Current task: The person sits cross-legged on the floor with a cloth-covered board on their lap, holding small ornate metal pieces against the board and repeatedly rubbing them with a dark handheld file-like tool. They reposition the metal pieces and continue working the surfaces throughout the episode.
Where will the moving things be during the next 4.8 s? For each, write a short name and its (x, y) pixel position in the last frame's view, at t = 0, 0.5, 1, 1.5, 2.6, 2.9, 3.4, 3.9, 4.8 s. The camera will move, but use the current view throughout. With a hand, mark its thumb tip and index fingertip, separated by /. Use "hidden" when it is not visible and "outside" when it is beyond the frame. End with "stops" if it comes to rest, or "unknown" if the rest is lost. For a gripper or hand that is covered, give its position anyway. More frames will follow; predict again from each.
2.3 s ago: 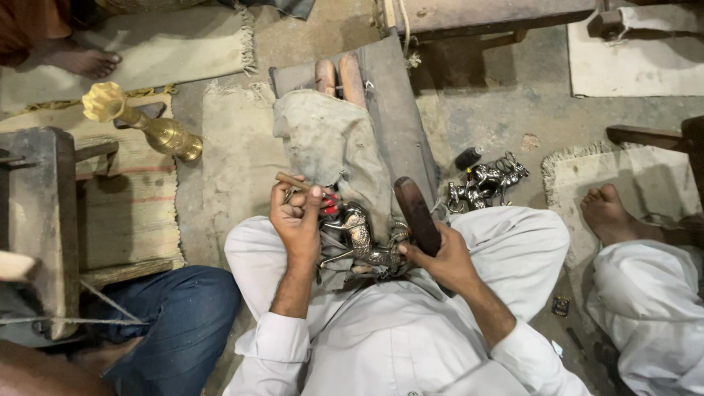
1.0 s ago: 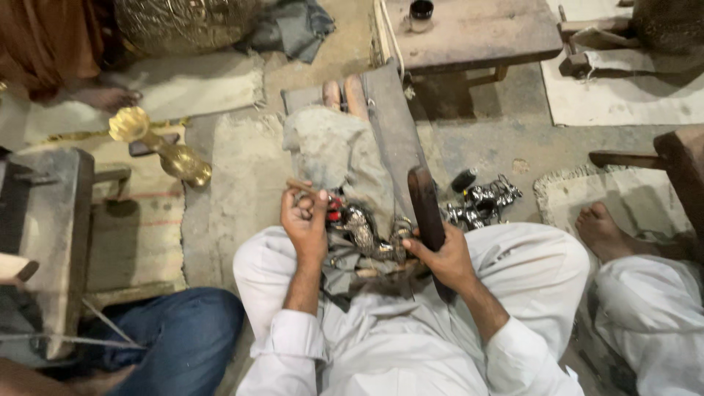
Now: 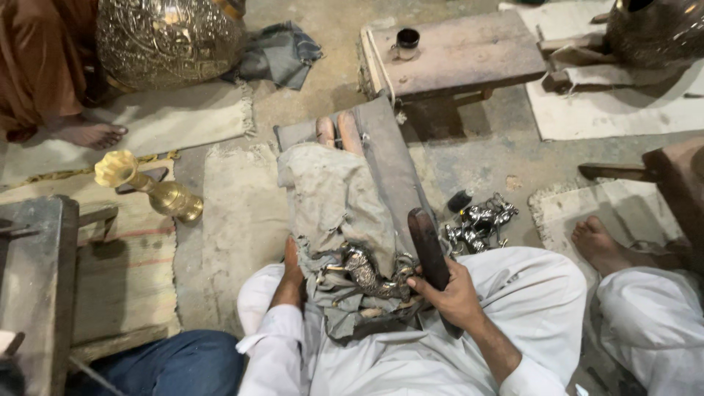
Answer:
dark wooden striking stick: (431, 262) (434, 263) (432, 263) (435, 259) (452, 249) (455, 237) (457, 225) (479, 203) (449, 233)
small brown chisel: hidden hidden hidden (276, 236) (380, 235) (378, 238) (377, 233) (378, 237) (370, 234)
ornate metal animal figurine: (364, 274) (365, 276) (362, 275) (364, 270) (377, 281) stops
left hand: (314, 247)/(317, 239) (312, 244)/(315, 232) (284, 235)/(280, 219) (288, 243)/(281, 228) (379, 253)/(377, 231) (378, 255)/(372, 235) (378, 251)/(373, 228) (376, 252)/(373, 231) (372, 249)/(371, 229)
right hand: (411, 282)/(420, 274) (413, 285)/(421, 277) (412, 286)/(419, 276) (415, 280)/(420, 270) (446, 274)/(447, 248) (462, 253)/(457, 215) (469, 248)/(462, 212) (466, 239)/(467, 208) (465, 251)/(453, 220)

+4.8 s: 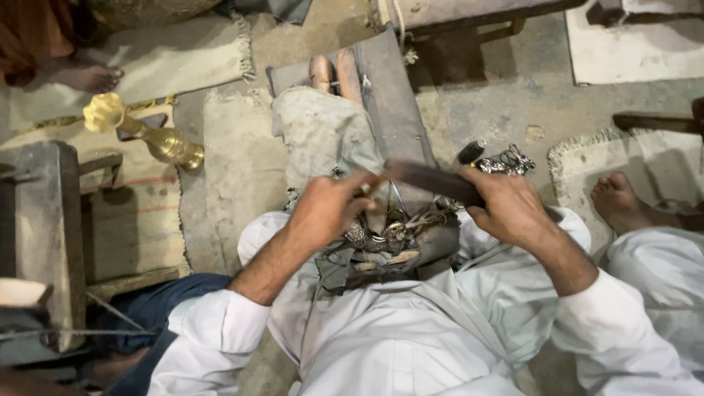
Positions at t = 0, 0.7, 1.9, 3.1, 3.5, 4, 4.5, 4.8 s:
dark wooden striking stick: (456, 188) (468, 163) (458, 176) (464, 162) (457, 148) (454, 158) (453, 143) (458, 124)
small brown chisel: (372, 187) (373, 190) (375, 186) (371, 185) (370, 181) (367, 178) (367, 174) (370, 173)
right hand: (473, 207)/(462, 174) (454, 190)/(462, 161) (469, 185)/(462, 159) (455, 179)/(455, 154) (467, 169)/(458, 141) (462, 169)/(452, 144) (459, 163)/(456, 139) (453, 165)/(453, 142)

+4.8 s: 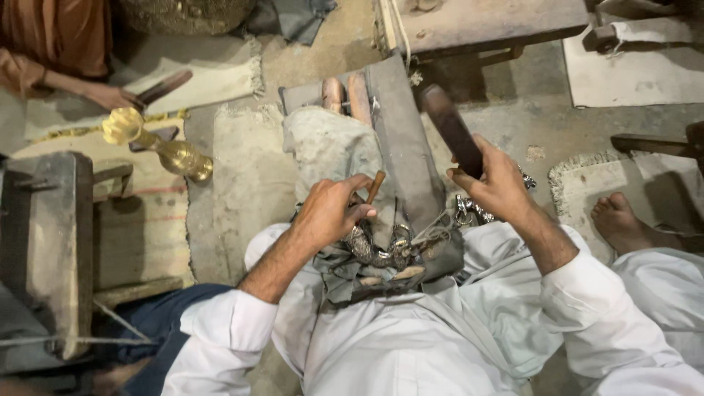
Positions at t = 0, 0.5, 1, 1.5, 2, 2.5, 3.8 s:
dark wooden striking stick: (460, 143) (461, 153) (460, 170) (448, 189) (453, 187) (464, 188) (466, 221)
small brown chisel: (374, 188) (376, 190) (380, 191) (381, 193) (382, 195) (384, 197) (390, 219)
left hand: (374, 212)/(369, 188) (375, 211)/(374, 185) (374, 212)/(374, 188) (375, 216)/(379, 190) (375, 217)/(383, 188) (374, 218)/(382, 193) (383, 236)/(385, 213)
right hand: (455, 182)/(455, 160) (451, 187)/(453, 163) (452, 192)/(456, 171) (453, 197)/(455, 177) (457, 206)/(462, 182) (458, 207)/(466, 182) (466, 243)/(469, 209)

